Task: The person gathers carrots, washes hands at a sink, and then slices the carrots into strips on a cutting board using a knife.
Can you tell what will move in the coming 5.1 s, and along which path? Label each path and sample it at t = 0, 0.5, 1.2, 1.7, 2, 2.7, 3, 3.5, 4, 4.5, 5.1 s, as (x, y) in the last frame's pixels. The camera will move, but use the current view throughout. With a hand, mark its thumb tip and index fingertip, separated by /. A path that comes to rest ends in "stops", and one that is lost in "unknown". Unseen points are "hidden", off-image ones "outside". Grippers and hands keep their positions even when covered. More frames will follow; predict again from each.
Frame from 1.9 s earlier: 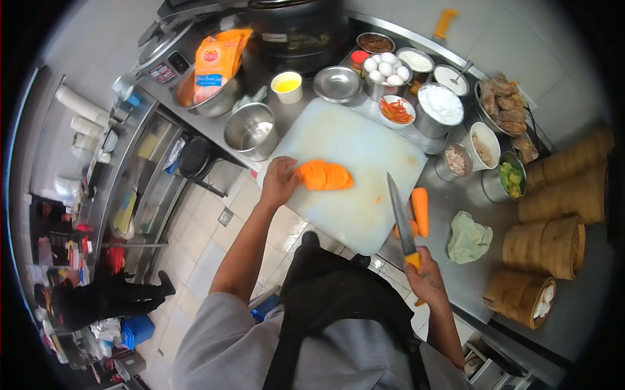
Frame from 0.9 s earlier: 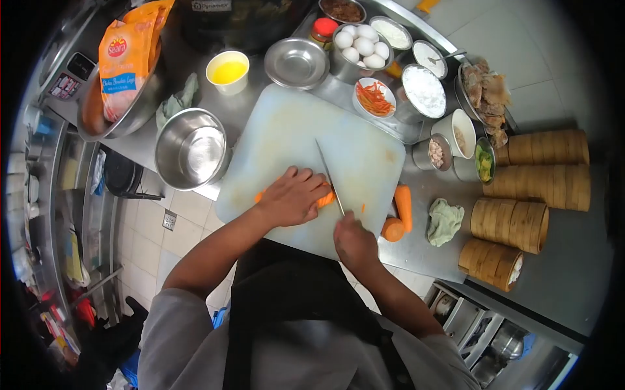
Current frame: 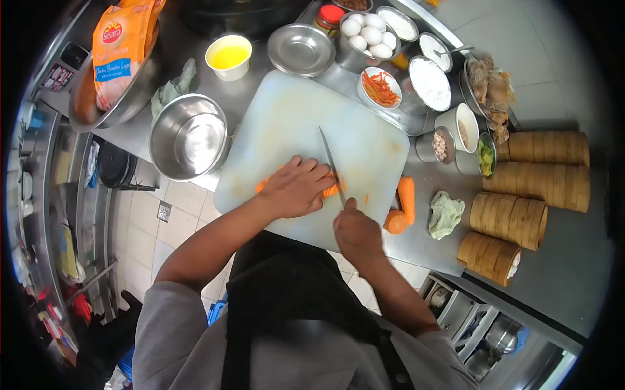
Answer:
kitchen knife with yellow handle: (336, 175) (333, 168) (333, 184) (340, 201) (337, 178) (339, 197) (327, 173) (328, 184) (337, 201) (343, 179) (337, 209)
right hand: (338, 214)/(347, 213) (335, 206)/(345, 204) (339, 220)/(343, 220) (352, 242)/(356, 238) (346, 215)/(350, 216) (351, 235)/(356, 234) (336, 207)/(340, 207) (336, 219)/(341, 219) (348, 241)/(354, 239) (350, 208)/(354, 209) (350, 250)/(354, 247)

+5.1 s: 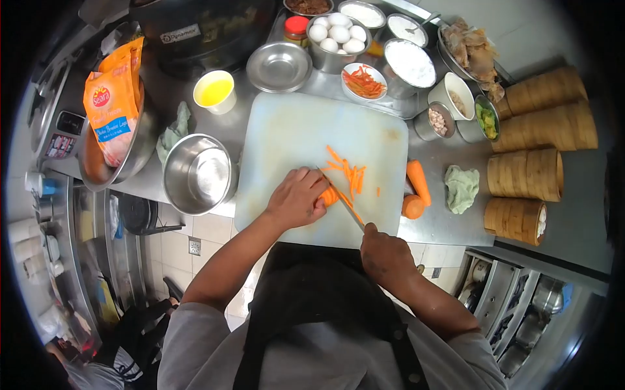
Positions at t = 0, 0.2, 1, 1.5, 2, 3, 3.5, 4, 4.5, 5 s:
kitchen knife with yellow handle: (349, 208) (330, 179) (337, 181) (326, 179) (335, 199) (339, 209) (328, 197) (324, 184) (316, 182) (330, 206)
left hand: (319, 198)/(326, 183) (319, 197)/(325, 181) (318, 199)/(322, 185) (318, 197)/(320, 183) (315, 195)/(319, 186) (312, 196)/(316, 186) (311, 198)/(314, 188) (311, 198)/(313, 188) stops
right hand: (369, 244)/(373, 240) (346, 211)/(349, 210) (352, 209)/(357, 208) (340, 209)/(346, 208) (349, 227)/(354, 227) (356, 239)/(363, 240) (347, 226)/(354, 225) (340, 213)/(347, 214) (330, 210)/(338, 212) (348, 236)/(354, 234)

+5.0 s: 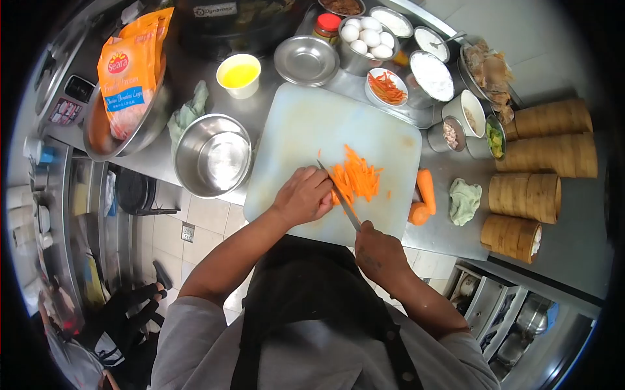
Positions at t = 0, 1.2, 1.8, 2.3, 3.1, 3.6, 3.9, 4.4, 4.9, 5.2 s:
kitchen knife with yellow handle: (345, 204) (352, 184) (345, 186) (343, 201) (330, 186) (331, 191) (324, 180) (332, 192) (328, 182) (335, 181)
left hand: (326, 190)/(327, 187) (333, 208)/(338, 179) (320, 198)/(327, 183) (321, 194)/(326, 181) (319, 193)/(324, 182) (320, 194)/(321, 186) (320, 193)/(321, 187) (317, 193)/(320, 186) (320, 191)/(320, 187) (314, 195)/(318, 185)
right hand: (359, 235)/(365, 234) (363, 211)/(371, 209) (357, 215)/(364, 217) (363, 237)/(368, 235) (347, 221)/(351, 219) (348, 219)/(355, 221) (337, 209)/(344, 211) (349, 219)/(356, 220) (342, 208)/(348, 208) (347, 208)/(353, 207)

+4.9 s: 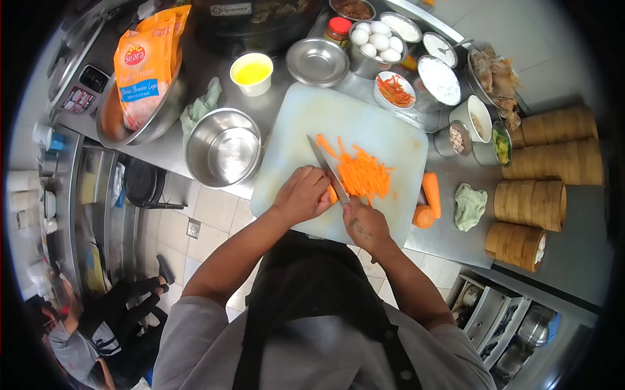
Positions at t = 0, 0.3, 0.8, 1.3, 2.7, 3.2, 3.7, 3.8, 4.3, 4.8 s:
kitchen knife with yellow handle: (334, 179) (342, 179) (335, 190) (340, 200) (332, 196) (332, 199) (335, 178) (337, 179) (332, 202) (323, 188)
left hand: (326, 188)/(326, 184) (320, 191)/(324, 182) (317, 194)/(323, 183) (317, 193)/(324, 180) (317, 191)/(321, 184) (316, 191)/(318, 186) (314, 193)/(318, 185) (311, 192)/(316, 183) stops
right hand: (347, 206)/(353, 206) (352, 206)/(358, 206) (355, 222)/(360, 224) (358, 231)/(366, 234) (349, 232)/(354, 232) (347, 226)/(356, 229) (349, 205)/(354, 206) (352, 205)/(357, 207) (352, 237)/(356, 236) (341, 219)/(349, 219)

